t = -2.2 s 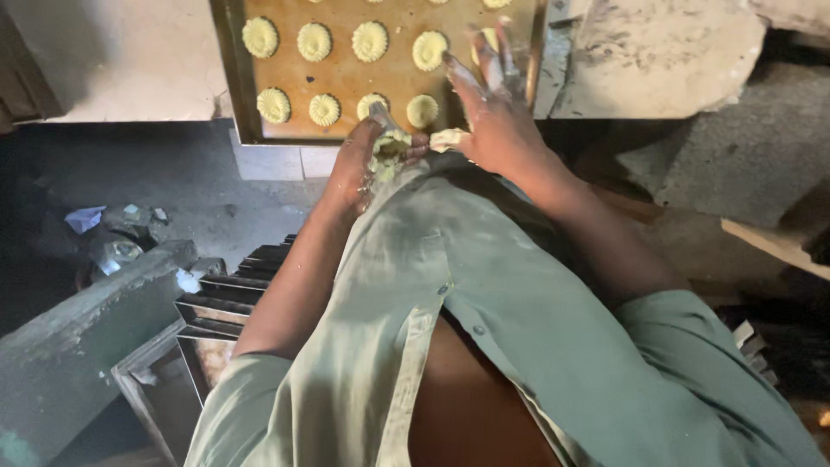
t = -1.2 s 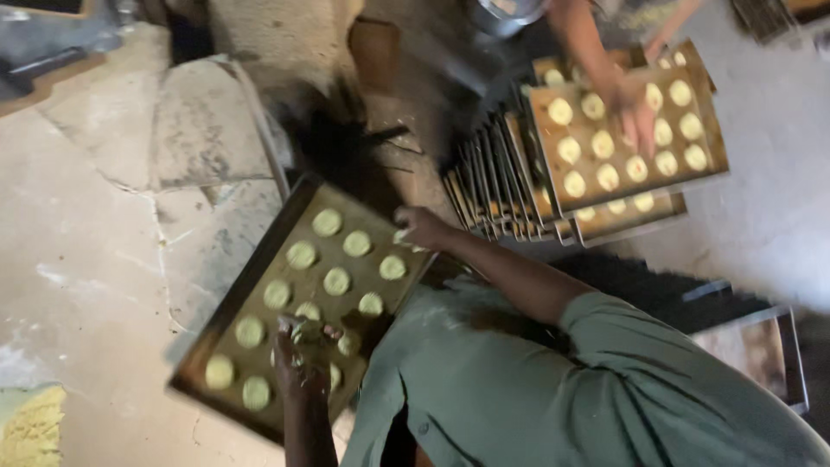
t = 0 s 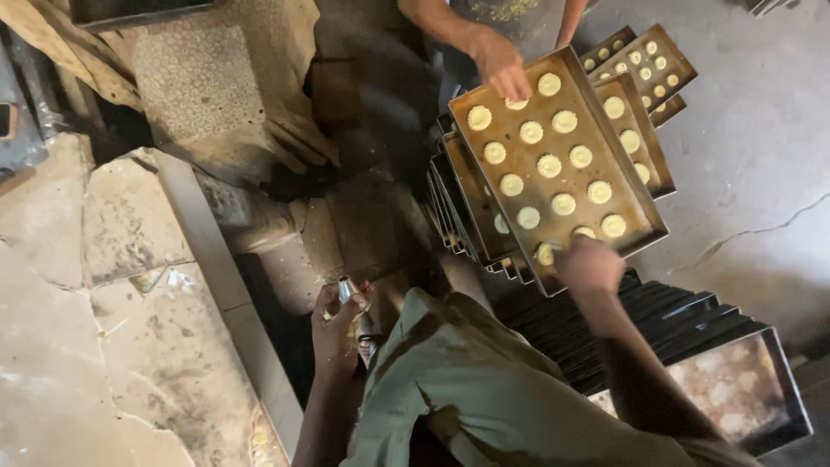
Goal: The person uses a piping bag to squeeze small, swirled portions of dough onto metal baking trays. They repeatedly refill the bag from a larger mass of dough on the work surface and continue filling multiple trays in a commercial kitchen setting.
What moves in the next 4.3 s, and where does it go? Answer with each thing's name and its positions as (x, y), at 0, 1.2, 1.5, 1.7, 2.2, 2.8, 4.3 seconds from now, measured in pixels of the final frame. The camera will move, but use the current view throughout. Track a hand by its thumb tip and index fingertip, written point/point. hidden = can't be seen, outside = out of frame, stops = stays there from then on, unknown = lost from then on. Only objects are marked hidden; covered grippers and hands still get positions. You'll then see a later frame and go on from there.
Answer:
metal baking tray full of piped cookies: (555, 169) (431, 204) hidden hidden hidden hidden hidden
metal piping nozzle: (346, 292) (149, 417) (43, 425) outside outside outside outside
left hand: (356, 298)/(354, 287) (94, 461)/(99, 418) outside outside outside outside outside
right hand: (548, 254)/(566, 253) (150, 408)/(132, 410) (18, 424)/(36, 429) outside outside outside outside

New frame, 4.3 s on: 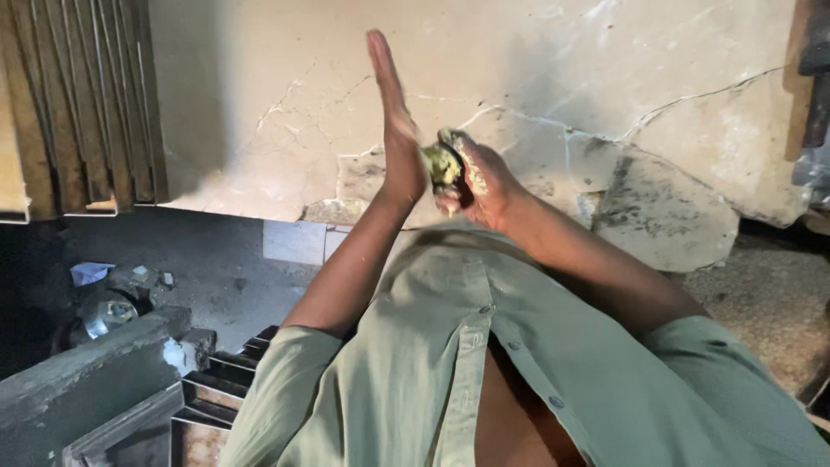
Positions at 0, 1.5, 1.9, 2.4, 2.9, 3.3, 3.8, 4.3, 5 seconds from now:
metal piping nozzle: (444, 163) (298, 170) (267, 214) (247, 189) (263, 144) (354, 151) (447, 197) (450, 184) (449, 143)
shallow metal baking tray: (10, 143) (10, 143) outside (113, 138) (434, 89) (514, 171) (502, 184) (487, 174) (487, 174)
left hand: (408, 131)/(391, 48) (293, 174)/(307, 174) (254, 189)/(271, 180) (254, 203)/(257, 191) (257, 149)/(277, 144) (338, 151)/(362, 156) (430, 192)/(458, 211) (448, 183)/(469, 190) (448, 146)/(462, 154)
right hand: (451, 134)/(440, 156) (293, 167)/(295, 154) (69, 197)/(48, 172) unknown

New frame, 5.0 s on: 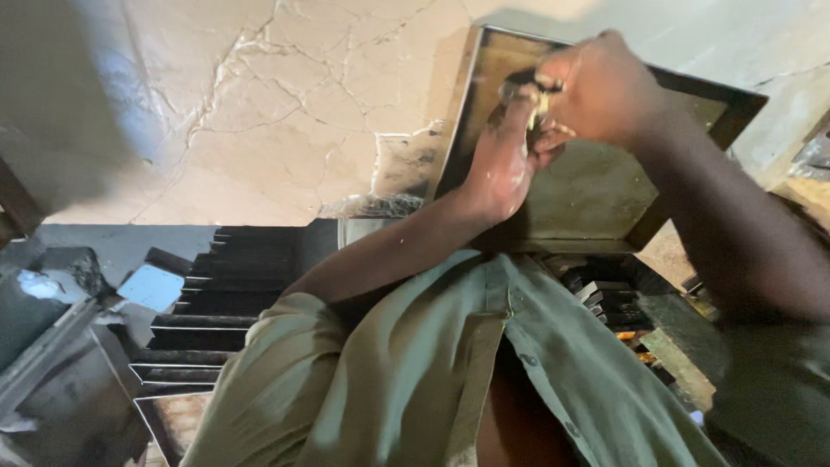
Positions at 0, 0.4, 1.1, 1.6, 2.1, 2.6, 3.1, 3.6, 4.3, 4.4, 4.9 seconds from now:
metal piping nozzle: (525, 91) (515, 89) (575, 192) (530, 215) (337, 236) (285, 187) (319, 135) (288, 136) (192, 231) (199, 242) (184, 237)
left hand: (526, 96)/(538, 107) (515, 103)/(533, 108) (567, 188)/(586, 203) (519, 210)/(540, 227) (316, 229)/(360, 229) (259, 197)/(322, 200) (309, 151)/(338, 145) (273, 151)/(314, 144) (184, 238)/(236, 231) (185, 244)/(231, 231) (170, 242)/(221, 231)
right hand: (552, 106)/(554, 101) (525, 96)/(538, 91) (597, 222)/(615, 148) (555, 240)/(559, 213) (393, 163)/(373, 121) outside unknown

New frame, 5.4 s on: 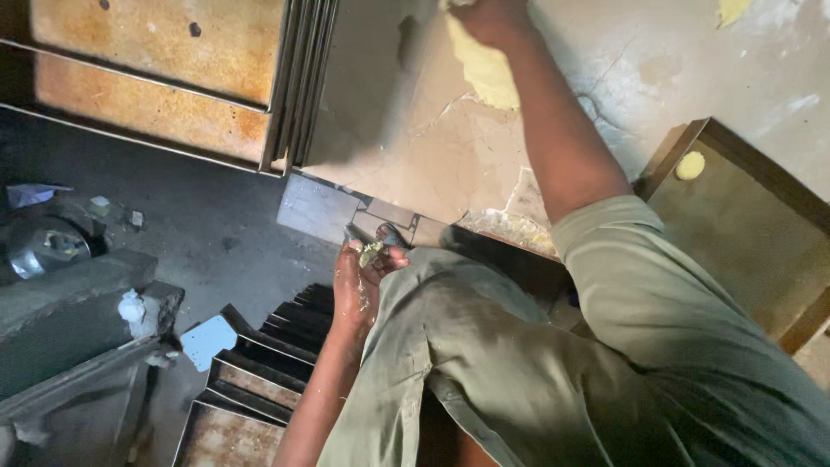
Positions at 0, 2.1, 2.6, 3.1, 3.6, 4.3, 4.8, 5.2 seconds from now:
metal piping nozzle: (361, 241) (465, 191) (400, 249) (366, 224) (434, 230) (477, 192) (448, 157) (355, 139)
large lump of yellow dough: (482, 62) (521, 71) (492, 76) (603, 29) (631, 27) (670, 24) (494, 107) (459, 107)
left hand: (353, 241)/(379, 236) (472, 197)/(473, 198) (400, 254)/(414, 248) (365, 232)/(383, 229) (438, 233)/(450, 226) (480, 196)/(487, 197) (449, 163)/(460, 163) (353, 148)/(378, 146)
right hand: (434, 36)/(455, 16) (642, 67)/(636, 21) (435, 103)/(439, 59) (574, 47)/outside unknown

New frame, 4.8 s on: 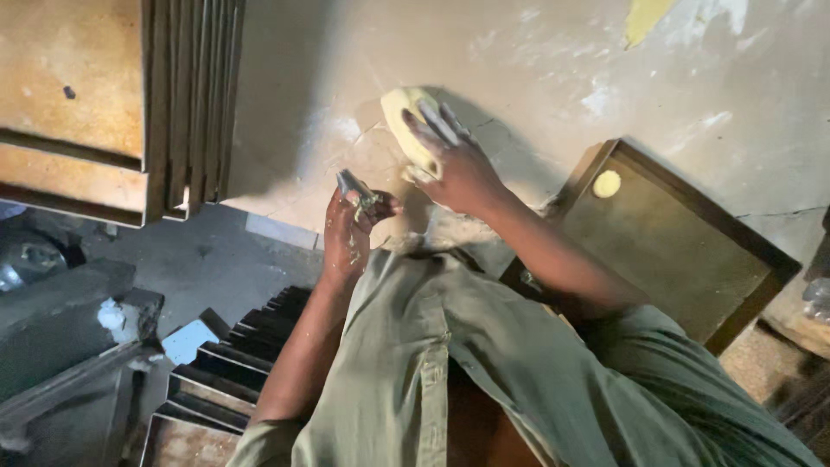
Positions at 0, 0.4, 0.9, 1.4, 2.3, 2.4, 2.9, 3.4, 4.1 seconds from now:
metal piping nozzle: (350, 185) (270, 166) (326, 122) (563, 257) (661, 310) (640, 301) (511, 250) (510, 237) (510, 254)
shallow metal baking tray: (661, 246) (661, 246) (661, 246) (661, 246) (661, 246) (661, 246) (560, 240) (570, 236) (570, 236)
large lump of yellow dough: (412, 126) (380, 127) (357, 189) (503, 303) (581, 347) (567, 344) (489, 314) (514, 317) (519, 330)
left hand: (349, 193)/(367, 189) (266, 176)/(296, 170) (328, 135)/(373, 117) (558, 257)/(580, 279) (654, 318)/(666, 329) (636, 317)/(649, 326) (519, 270)/(533, 271) (516, 243)/(530, 249) (505, 263)/(522, 258)
right hand: (421, 171)/(425, 108) (383, 155)/(372, 108) (396, 167)/(395, 154) (591, 280)/(590, 272) (717, 281)/(724, 269) (761, 286)/(769, 282) (672, 272)/(683, 256) (544, 268)/(528, 234) (518, 275)/(502, 249)

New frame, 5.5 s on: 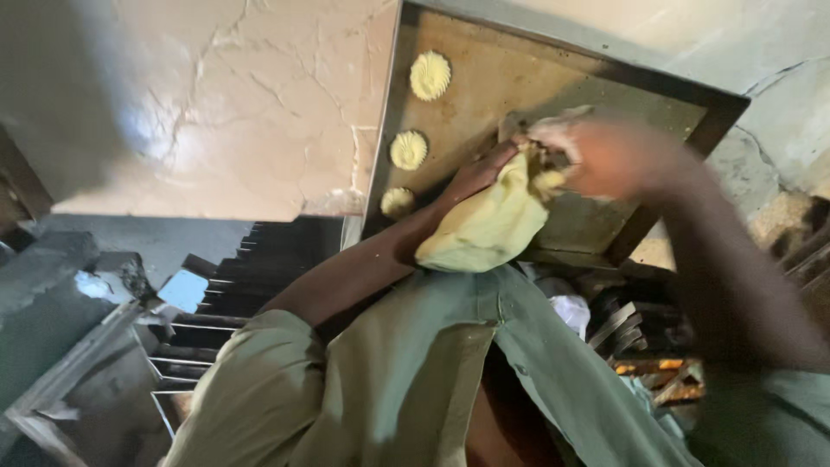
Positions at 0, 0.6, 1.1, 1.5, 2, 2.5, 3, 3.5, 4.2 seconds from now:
metal piping nozzle: (514, 128) (513, 118) (491, 160) (464, 198) (474, 208) (549, 189) (565, 127) (542, 159) (526, 213)
large lump of yellow dough: (490, 218) (512, 212) (501, 247) (478, 274) (470, 287) (523, 268) (570, 216) (538, 240) (514, 283)
left hand: (513, 143)/(533, 147) (522, 130)/(544, 139) (497, 170)/(519, 182) (477, 205)/(496, 218) (474, 217)/(494, 221) (534, 199)/(552, 209) (585, 129)/(608, 151) (545, 172)/(569, 190) (525, 222)/(548, 236)
right hand: (559, 165)/(535, 134) (536, 131)/(535, 109) (510, 164)/(512, 156) (489, 203)/(485, 190) (510, 269)/(500, 228) (576, 214)/(566, 182) (589, 136)/(583, 112) (565, 181)/(567, 167) (557, 228)/(545, 213)

